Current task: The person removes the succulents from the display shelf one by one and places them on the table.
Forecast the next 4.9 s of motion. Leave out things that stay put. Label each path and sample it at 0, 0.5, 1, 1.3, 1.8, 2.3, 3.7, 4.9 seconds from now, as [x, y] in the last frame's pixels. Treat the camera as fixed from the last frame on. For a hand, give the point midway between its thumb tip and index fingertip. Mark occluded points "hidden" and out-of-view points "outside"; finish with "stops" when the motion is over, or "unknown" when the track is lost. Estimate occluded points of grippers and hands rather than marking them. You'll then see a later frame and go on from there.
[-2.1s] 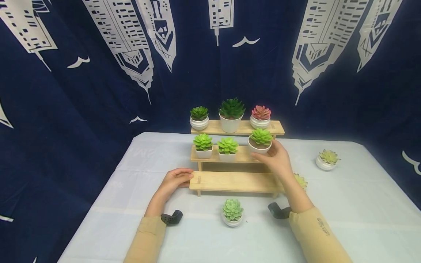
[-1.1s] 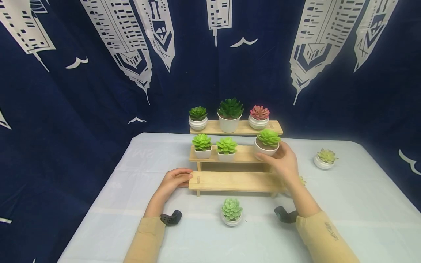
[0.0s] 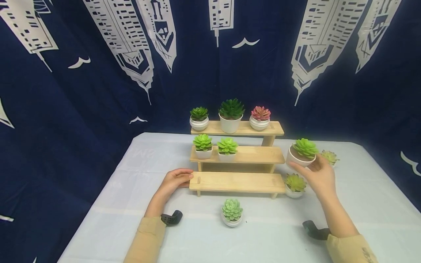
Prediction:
light green succulent in large round white pot: [302, 153] [318, 159] [335, 166] [347, 172] [364, 181] [379, 188] [373, 193] [373, 194]
right hand: [305, 156] [321, 161] [338, 168] [350, 174] [367, 183] [380, 188] [377, 198] [397, 182]

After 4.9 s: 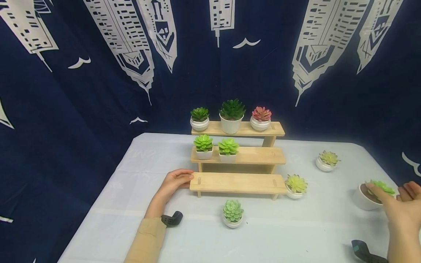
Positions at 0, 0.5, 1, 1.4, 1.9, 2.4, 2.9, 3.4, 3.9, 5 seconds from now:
light green rosette succulent in square white pot: [228, 150] [228, 150] [228, 150] [228, 150] [228, 150] [228, 150] [228, 150] [228, 150] [229, 151] [254, 161]
right hand: [399, 183] [384, 174] [348, 161] [326, 154] [292, 147] [266, 147] [248, 149] [240, 149] [237, 149] [262, 161]

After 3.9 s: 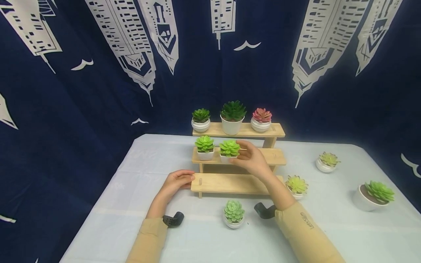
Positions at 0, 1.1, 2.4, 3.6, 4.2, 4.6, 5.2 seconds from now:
light green rosette succulent in square white pot: [230, 152] [255, 162] [294, 201] [301, 228] [300, 229] [299, 228] [297, 226]
right hand: [238, 150] [263, 162] [300, 201] [306, 228] [304, 231] [304, 229] [305, 224]

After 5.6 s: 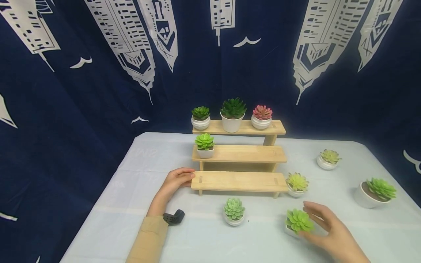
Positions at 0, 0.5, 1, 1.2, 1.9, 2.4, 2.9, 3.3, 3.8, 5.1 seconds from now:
right hand: [304, 217] [300, 200] [286, 183] [279, 178] [247, 163] [231, 156] [225, 148] [220, 145] [216, 146] [215, 145]

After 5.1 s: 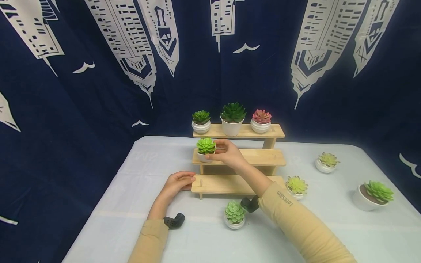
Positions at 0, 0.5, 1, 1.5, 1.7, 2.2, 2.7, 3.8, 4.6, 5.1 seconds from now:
bright green layered succulent in square white pot: [206, 150] [207, 150] [219, 147] [246, 141] [259, 139] [286, 137] [296, 140] [296, 156] [294, 163] [292, 162]
right hand: [215, 149] [216, 150] [229, 147] [256, 141] [268, 140] [295, 137] [305, 140] [304, 157] [302, 164] [303, 162]

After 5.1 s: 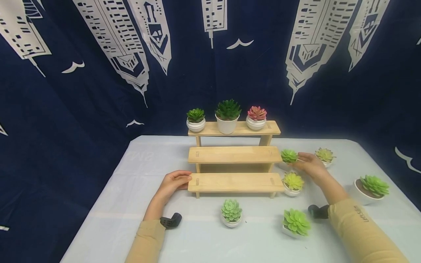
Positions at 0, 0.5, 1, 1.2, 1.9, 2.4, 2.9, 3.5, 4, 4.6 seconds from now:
right hand: [299, 158] [304, 146] [297, 131] [294, 126] [269, 111] [253, 106] [241, 105] [225, 107] [211, 115] [206, 121]

